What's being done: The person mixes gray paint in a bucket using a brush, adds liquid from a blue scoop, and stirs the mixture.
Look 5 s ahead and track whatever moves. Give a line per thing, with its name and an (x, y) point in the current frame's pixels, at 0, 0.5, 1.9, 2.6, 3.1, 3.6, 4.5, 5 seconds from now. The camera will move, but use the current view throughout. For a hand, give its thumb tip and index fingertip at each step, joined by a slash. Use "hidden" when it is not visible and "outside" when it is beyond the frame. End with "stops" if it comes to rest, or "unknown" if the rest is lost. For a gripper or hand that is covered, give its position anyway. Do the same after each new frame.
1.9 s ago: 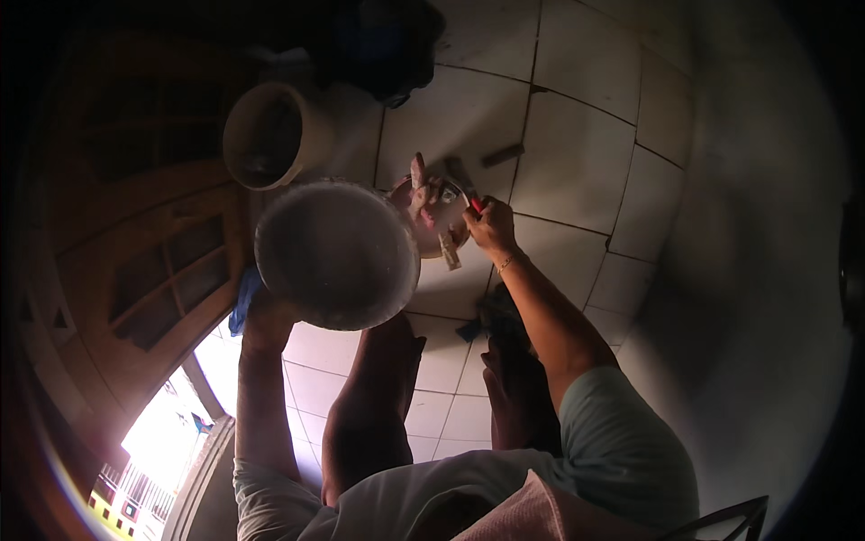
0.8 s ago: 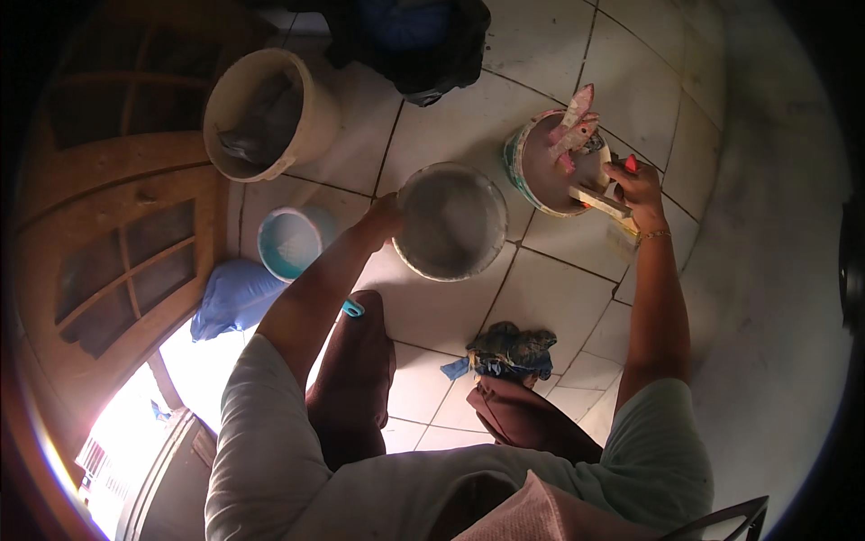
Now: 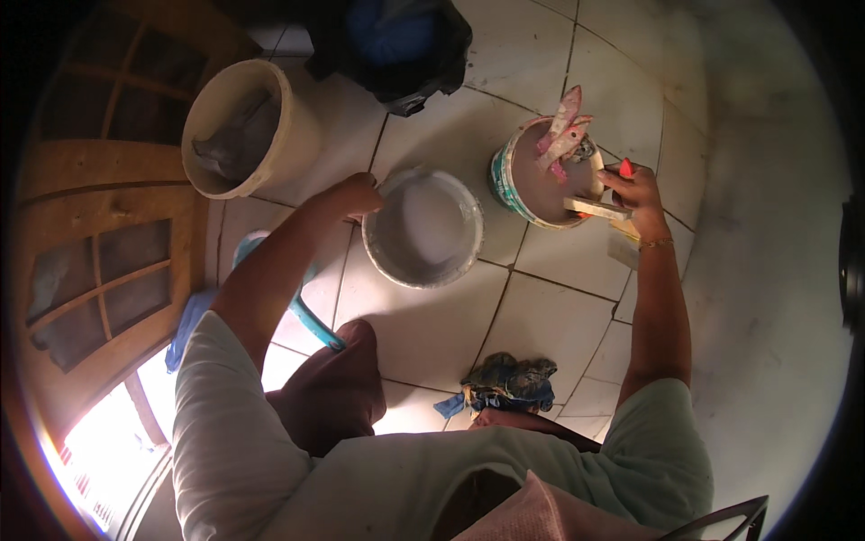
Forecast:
green paint tub with tools: (546, 172) (509, 218) stops
paintbrush with red-tipped handle: (624, 227) (662, 290) (540, 173) (523, 191) (523, 195) (514, 209) (496, 183) (496, 183)
black plastic bag: (392, 47) (392, 47) (392, 47) (392, 47) (392, 47) (392, 47) (392, 47) (195, 160)
left hand: (379, 206)/(378, 196) (261, 428)/(266, 381) (130, 366)/(121, 345) (125, 394)/(115, 374) (145, 372)/(137, 356) (171, 427)/(168, 426) (141, 416)/(126, 428) (124, 358)/(112, 353)
right hand: (601, 174)/(606, 178) (600, 355)/(603, 357) (462, 450)/(456, 425) (421, 421)/(443, 416) (353, 432)/(371, 426) (309, 459)/(305, 455) (196, 344)/(189, 319) (208, 245)/(206, 208)

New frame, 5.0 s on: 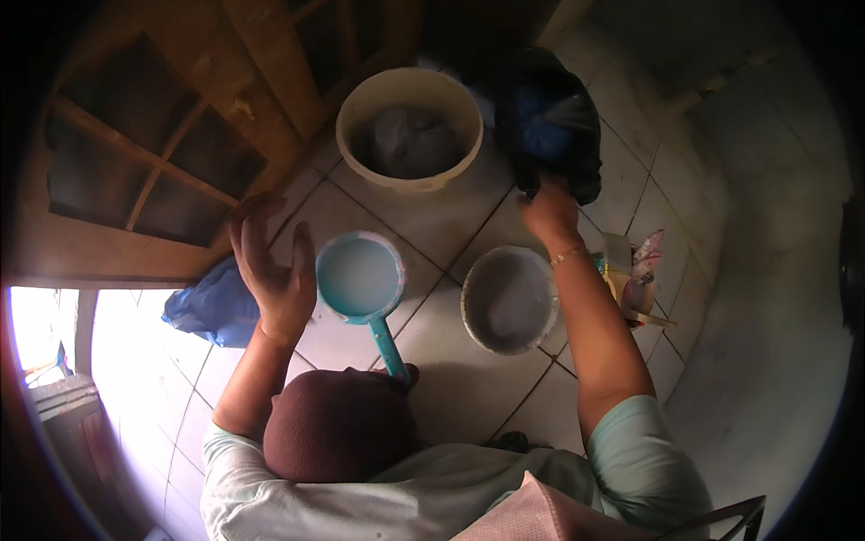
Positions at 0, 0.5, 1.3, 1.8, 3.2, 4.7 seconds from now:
cream plastic bucket: (409, 133) (409, 133) (400, 132) (402, 127) (355, 142) (360, 138)
black plastic bag: (549, 126) (536, 126) (536, 126) (531, 111) (483, 94) (416, 83)
plastic bag of gray powder: (408, 141) (408, 141) (405, 141) (411, 139) (362, 153) (371, 149)
left hand: (294, 230)/(280, 201) (361, 144)/(349, 107) (346, 153)/(341, 140) (359, 148)/(351, 136) (289, 140)/(290, 125) (318, 123)/(316, 108)
right hand: (524, 196)/(546, 168) (462, 164)/(493, 135) (400, 132)/(402, 122) (498, 143)/(522, 121) (503, 100)/(507, 103) (405, 84)/(420, 53)

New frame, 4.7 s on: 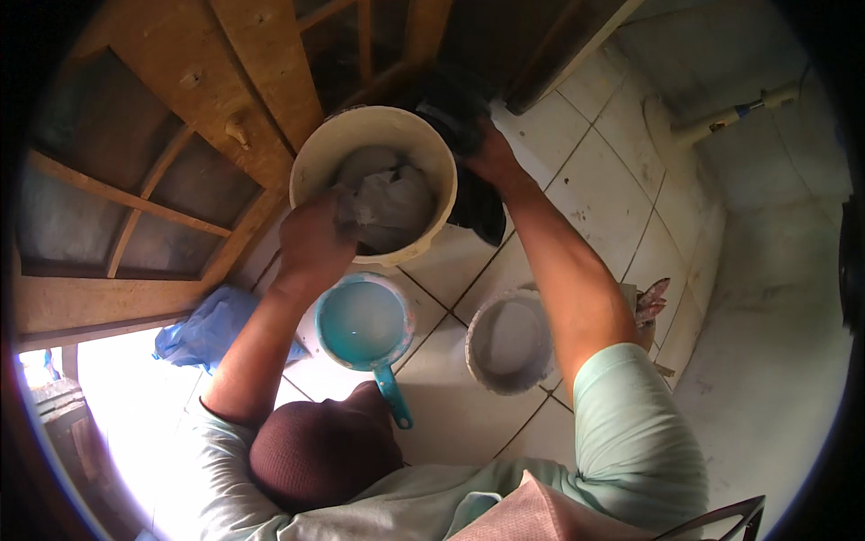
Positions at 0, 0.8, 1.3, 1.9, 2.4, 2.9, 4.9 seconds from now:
cream plastic bucket: (374, 185) (379, 197) (371, 195) (371, 211) (363, 218) (363, 221) (464, 285)
black plastic bag: (462, 151) (486, 147) stops
plastic bag of gray powder: (387, 199) (403, 253) (343, 246) (348, 263) (303, 268) (236, 284) (640, 491)
left hand: (349, 225)/(344, 200) (376, 260)/(356, 263) (325, 229)/(318, 227) (344, 263)/(326, 256) (302, 319)/(223, 237) (301, 328)/(221, 235) (623, 506)/(645, 468)
right hand: (449, 151)/(468, 109) (511, 258)/(506, 230) (353, 297)/(366, 222) (341, 257)/(363, 235) (300, 265)/(314, 244) (226, 215)/(235, 196) (649, 487)/(650, 484)

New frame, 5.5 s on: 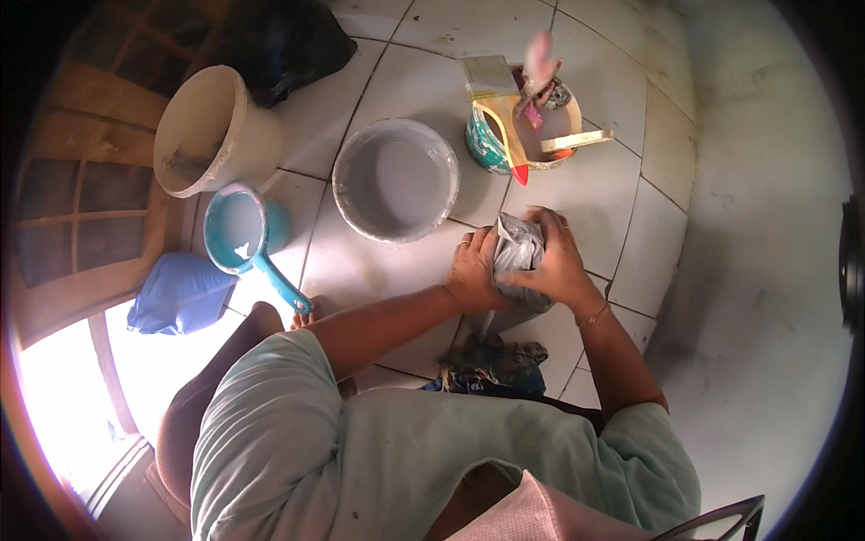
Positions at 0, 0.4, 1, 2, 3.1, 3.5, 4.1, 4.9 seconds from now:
plastic bag of gray powder: (516, 275) (513, 274) (476, 281) (450, 283) (423, 290) (413, 284) (407, 288) (396, 290)
left hand: (514, 304)/(501, 228) (510, 296)/(500, 227) (489, 298)/(489, 245) (485, 272)/(469, 241) (432, 237)/(427, 230) (420, 221)/(417, 223) (396, 203)/(408, 211) (391, 230)/(396, 221)
right hand: (512, 269)/(531, 221) (513, 285)/(527, 212) (475, 268)/(500, 246) (452, 272)/(462, 249) (411, 272)/(427, 254) (396, 265)/(411, 241) (387, 265)/(407, 245) (369, 232)/(379, 207)

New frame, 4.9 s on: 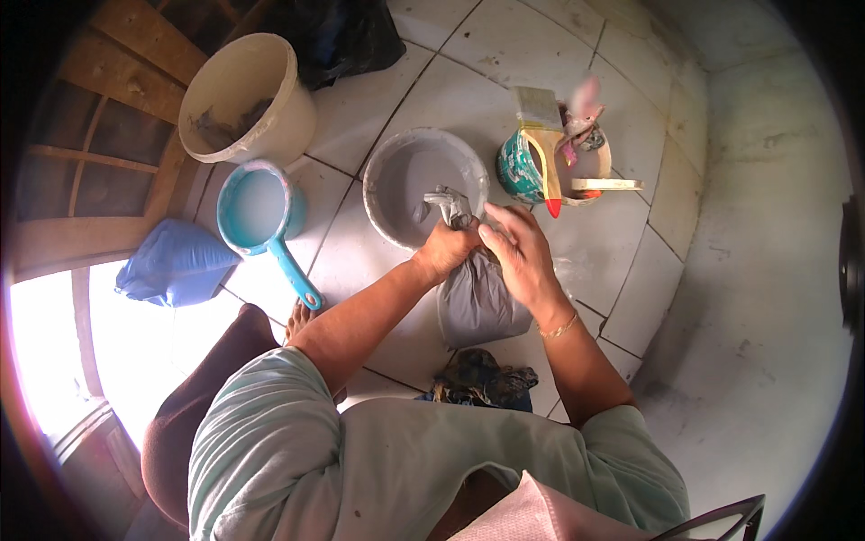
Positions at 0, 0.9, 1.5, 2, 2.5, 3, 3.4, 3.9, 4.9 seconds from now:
plastic bag of gray powder: (480, 293) (466, 300) (473, 303) (463, 300) (461, 302) (455, 301) (457, 302) (463, 295) (443, 313)
left hand: (487, 234)/(489, 226) (471, 226)/(466, 226) (439, 222)/(442, 217) (435, 220)/(441, 217) (429, 221)/(435, 220) (427, 216)/(437, 215) (426, 211)/(444, 220) (427, 214)/(440, 212) (416, 236)/(419, 228)
right hand: (486, 232)/(492, 209) (450, 215)/(466, 218) (434, 210)/(448, 217) (428, 201)/(436, 204) (417, 194)/(422, 188) (432, 216)/(430, 206) (438, 224)/(434, 213) (432, 203)/(438, 204) (412, 205)/(419, 207)

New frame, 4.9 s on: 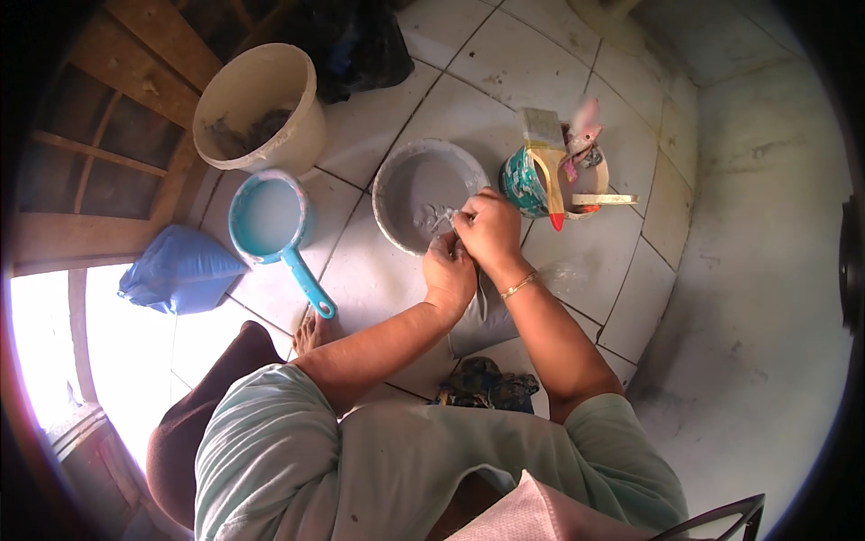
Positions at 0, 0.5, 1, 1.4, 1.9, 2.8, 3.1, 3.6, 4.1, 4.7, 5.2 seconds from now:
plastic bag of gray powder: (484, 308) (496, 319) (510, 317) (512, 315) (521, 301) (555, 305) (580, 318) (627, 346) (601, 349) (532, 346) (425, 365)
left hand: (459, 242)/(459, 236) (471, 267)/(461, 242) (485, 268)/(470, 239) (489, 265)/(470, 237) (489, 258)/(476, 244) (536, 281)/(530, 273) (582, 312)/(576, 305) (617, 345)/(613, 338) (576, 369)/(568, 361) (485, 350)/(476, 336) (364, 350)/(355, 337)
right hand: (460, 215)/(466, 216) (468, 222)/(474, 223) (480, 220)/(487, 223) (483, 221)/(490, 224) (504, 228)/(505, 225) (569, 279)/(562, 262) (588, 327)/(593, 280) (640, 333)/(641, 306) (652, 315)/(645, 303) (654, 300)/(675, 264) (585, 253)/(611, 217)

